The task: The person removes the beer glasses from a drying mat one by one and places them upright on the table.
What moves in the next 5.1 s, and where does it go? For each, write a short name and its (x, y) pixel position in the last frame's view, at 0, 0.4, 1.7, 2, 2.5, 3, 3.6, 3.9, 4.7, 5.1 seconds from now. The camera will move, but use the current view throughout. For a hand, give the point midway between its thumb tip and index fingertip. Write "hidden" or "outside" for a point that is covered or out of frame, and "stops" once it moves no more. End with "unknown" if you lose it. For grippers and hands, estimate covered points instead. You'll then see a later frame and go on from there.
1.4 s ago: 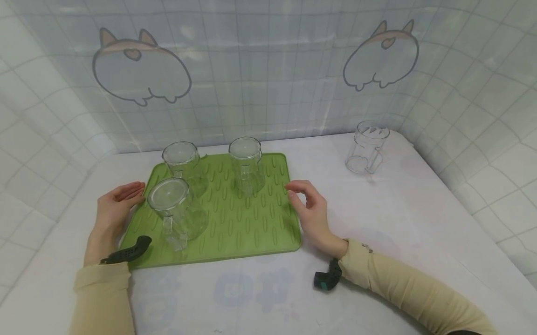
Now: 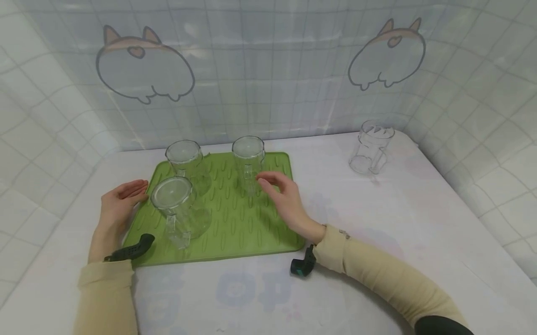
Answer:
clear beer glass with handle: (250, 165) (250, 165) (253, 164) (255, 164) (265, 165) (276, 166) (281, 168) (282, 167) stops
right hand: (251, 178) (240, 176) (240, 174) (243, 177) (254, 181) (268, 182) (274, 185) stops

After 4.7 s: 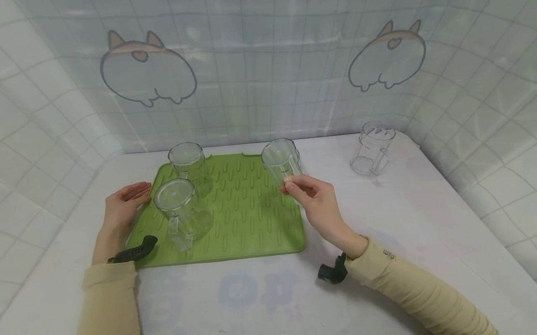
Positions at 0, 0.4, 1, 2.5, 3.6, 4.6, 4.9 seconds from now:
clear beer glass with handle: (284, 167) (286, 165) (284, 166) (282, 165) (278, 166) (273, 173) (270, 176)
left hand: (139, 189) (139, 189) (131, 170) (206, 161) (245, 172) (249, 168) (248, 169)
right hand: (277, 185) (278, 185) (277, 186) (275, 186) (273, 190) (265, 199) (262, 204)

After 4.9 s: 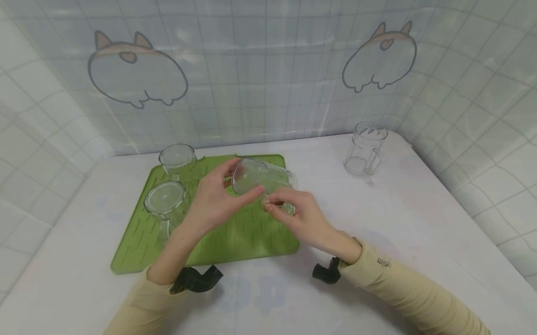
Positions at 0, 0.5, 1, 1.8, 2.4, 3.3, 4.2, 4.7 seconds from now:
clear beer glass with handle: (264, 180) (263, 182) (262, 183) (256, 176) (252, 170) (249, 167) stops
left hand: (243, 173) (242, 175) (242, 175) (235, 171) (230, 167) (226, 164) (221, 161) (222, 162)
right hand: (257, 209) (256, 212) (256, 211) (260, 205) (266, 194) (276, 182) (273, 187) (271, 189)

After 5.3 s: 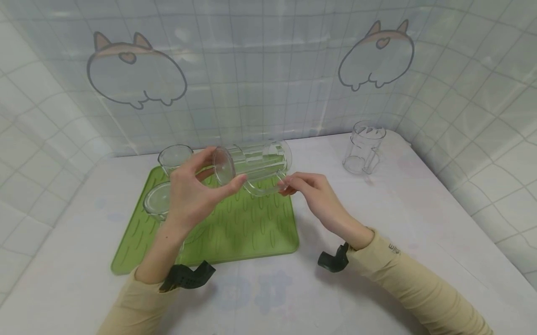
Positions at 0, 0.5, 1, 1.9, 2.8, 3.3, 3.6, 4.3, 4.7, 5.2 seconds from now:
clear beer glass with handle: (253, 163) (257, 163) (262, 162) (266, 164) (269, 168) (273, 166) (273, 167) (283, 158) (287, 155) (291, 152)
left hand: (225, 166) (231, 173) (235, 174) (242, 181) (249, 192) (254, 195) (256, 194) (231, 172) (151, 142) (107, 159)
right hand: (275, 182) (281, 179) (286, 174) (290, 169) (291, 172) (288, 174) (288, 175) (292, 170) (295, 166) (298, 163)

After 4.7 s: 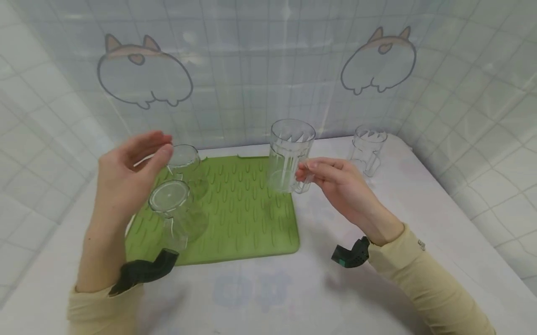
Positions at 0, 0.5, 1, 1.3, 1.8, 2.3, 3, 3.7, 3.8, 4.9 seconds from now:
clear beer glass with handle: (289, 156) (294, 153) (297, 151) (301, 149) (308, 149) (314, 146) (320, 146) (329, 149) (329, 149) (334, 151)
left hand: (161, 141) (117, 157) (125, 188) (130, 193) (133, 198) stops
right hand: (298, 167) (300, 164) (304, 161) (306, 159) (311, 158) (315, 154) (320, 151) (328, 152) (328, 153) (337, 155)

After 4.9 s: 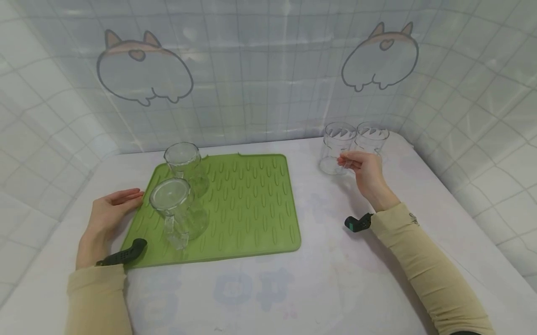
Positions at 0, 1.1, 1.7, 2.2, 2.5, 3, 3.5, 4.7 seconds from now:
right hand: (338, 153) (339, 149) (352, 142) (318, 152) (294, 164) (253, 188) (219, 202) (183, 224)

